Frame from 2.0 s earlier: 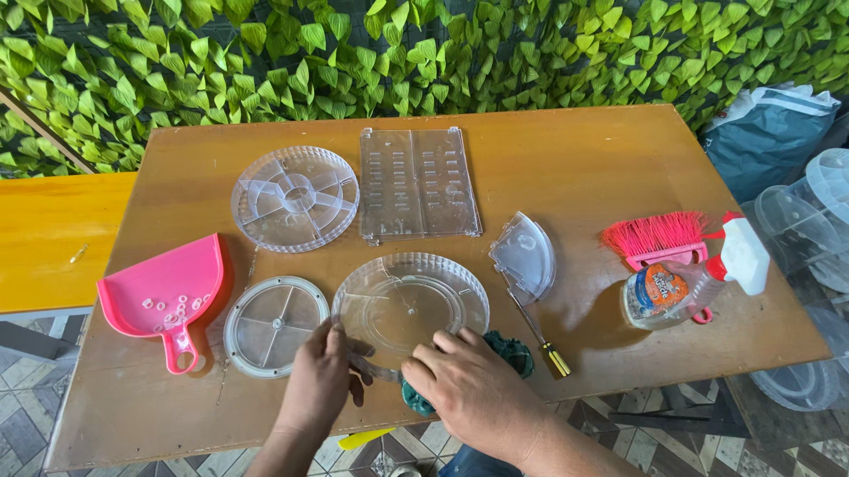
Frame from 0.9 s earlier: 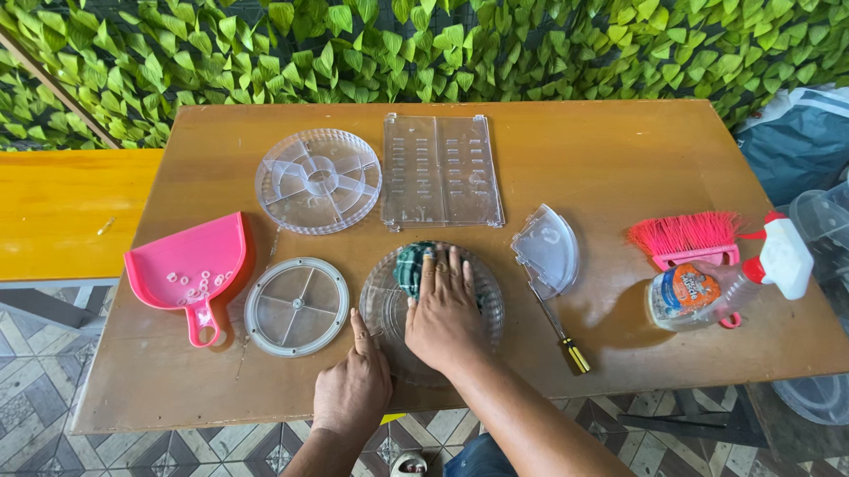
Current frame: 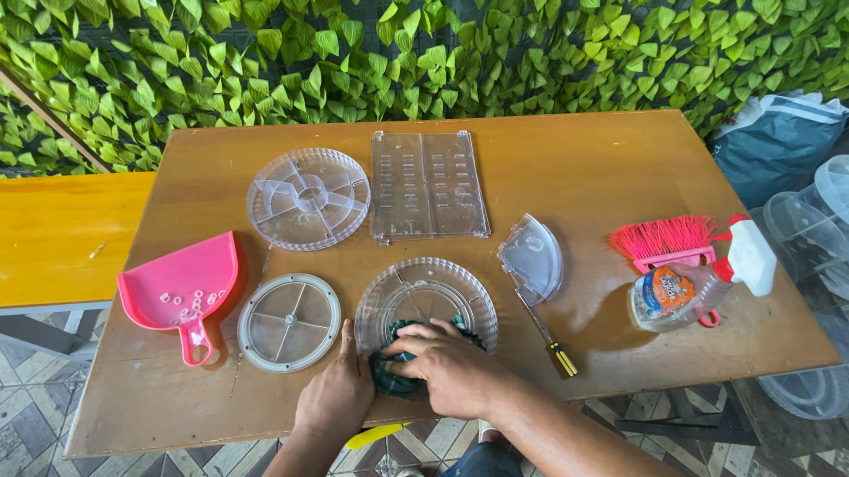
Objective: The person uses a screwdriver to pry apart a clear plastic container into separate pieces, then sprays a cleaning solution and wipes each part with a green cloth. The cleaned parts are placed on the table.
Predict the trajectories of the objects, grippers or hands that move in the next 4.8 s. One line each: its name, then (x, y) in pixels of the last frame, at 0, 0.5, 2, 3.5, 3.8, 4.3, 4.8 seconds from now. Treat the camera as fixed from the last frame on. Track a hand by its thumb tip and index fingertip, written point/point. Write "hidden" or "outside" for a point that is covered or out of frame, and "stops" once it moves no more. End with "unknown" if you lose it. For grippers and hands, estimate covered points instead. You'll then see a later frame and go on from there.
green checked cloth: (402, 360) (398, 305) (417, 383) (340, 391) (343, 389) (338, 381) (338, 378)
round clear ribbed tray: (426, 325) (428, 329) (428, 322) (430, 284) (352, 203) (304, 184) (304, 187)
left hand: (368, 365)/(348, 329) (378, 363)/(340, 315) (378, 367)/(339, 318) (326, 388)/(332, 376) (326, 383)/(326, 376) (316, 380)/(317, 371) (315, 380)/(316, 372)
right hand: (435, 382)/(391, 379) (427, 333)/(403, 311) (434, 365)/(440, 376) (484, 303)/(499, 291) (406, 227)/(409, 233) (349, 197)/(360, 198) (341, 191)/(361, 201)

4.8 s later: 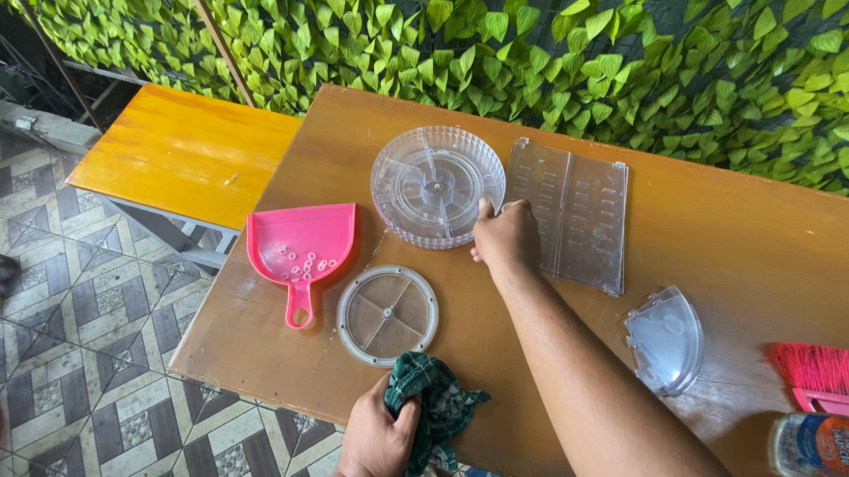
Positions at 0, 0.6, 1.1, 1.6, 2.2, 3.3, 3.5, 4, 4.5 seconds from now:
green checked cloth: (434, 401) (431, 397) (430, 409) (426, 422) (484, 458) (460, 426) (425, 399) (433, 407) (422, 453)
round clear ribbed tray: (438, 183) (425, 158) (418, 160) stops
clear rectangular slotted panel: (565, 215) (565, 215) (562, 211) (523, 301) (533, 352) stops
clear rectangular slotted panel: hidden hidden hidden (576, 221) (575, 223) (573, 199) stops
spray bottle with white trigger: (817, 447) (817, 447) (817, 447) (817, 447) (817, 447) (817, 447) (817, 447) outside outside
left hand: (413, 397)/(412, 386) (413, 392)/(410, 382) (413, 399)/(412, 385) (416, 418)/(413, 393) outside/(462, 436) (449, 448)/(445, 400) (417, 429)/(390, 361) (433, 423)/(406, 393) (422, 459)/(429, 395)
right hand: (485, 205)/(499, 220) (450, 206)/(446, 214) (532, 271)/(555, 238) (510, 386)/(517, 354) (578, 304)/(596, 273) outside/(795, 473) outside outside (588, 457)/(592, 413)

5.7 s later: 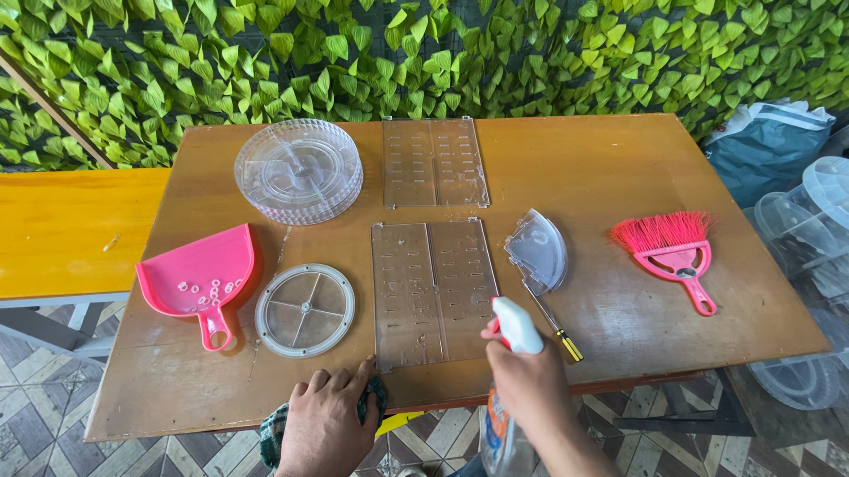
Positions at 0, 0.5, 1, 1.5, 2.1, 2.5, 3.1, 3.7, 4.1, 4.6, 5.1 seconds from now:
green checked cloth: (318, 413) (322, 415) (327, 415) (323, 415) (334, 411) (344, 413) (396, 407) (470, 336) (393, 324) (393, 225) (387, 336)
spray bottle with white trigger: (507, 397) (519, 404) (516, 363) (468, 364) (632, 315) (637, 307) (644, 310) stops
left hand: (371, 401)/(366, 357) (371, 402)/(369, 358) (371, 405)/(370, 358) (369, 404)/(370, 356) (367, 403)/(367, 361) (360, 406)/(357, 381) (383, 380)/(384, 378) (386, 374)/(368, 339) (383, 375)/(369, 339) (381, 367)/(371, 335) (383, 377)/(359, 333)
right hand: (490, 342)/(489, 321) (499, 358)/(499, 349) (501, 300)/(500, 291) (446, 301)/(446, 300) (640, 277)/(642, 262) (646, 271)/(647, 267) (636, 383)/(675, 352) (474, 357)/(480, 322) (396, 353)/(397, 314) (390, 236)/(394, 215) (398, 358)/(394, 328)

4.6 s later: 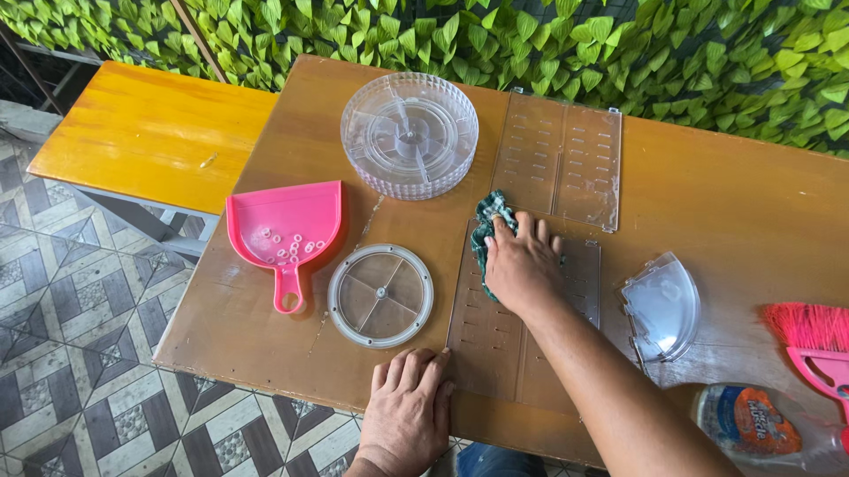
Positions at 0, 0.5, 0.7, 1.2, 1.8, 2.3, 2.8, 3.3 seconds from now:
green checked cloth: (494, 232) (460, 356) (465, 284) (461, 329) (485, 230) (498, 371) (505, 399) (547, 261)
left hand: (447, 390)/(444, 351) (444, 397)/(430, 342) (448, 388)/(431, 335) (445, 392)/(421, 332) (447, 393)/(449, 337) (443, 398)/(448, 344) (468, 398)/(471, 340) (473, 392)/(477, 341)
right hand: (488, 245)/(497, 220) (468, 386)/(469, 350) (469, 309)/(471, 282) (464, 353)/(466, 320) (481, 244)/(483, 219) (495, 406)/(501, 363) (505, 438)/(509, 392) (544, 273)/(550, 247)

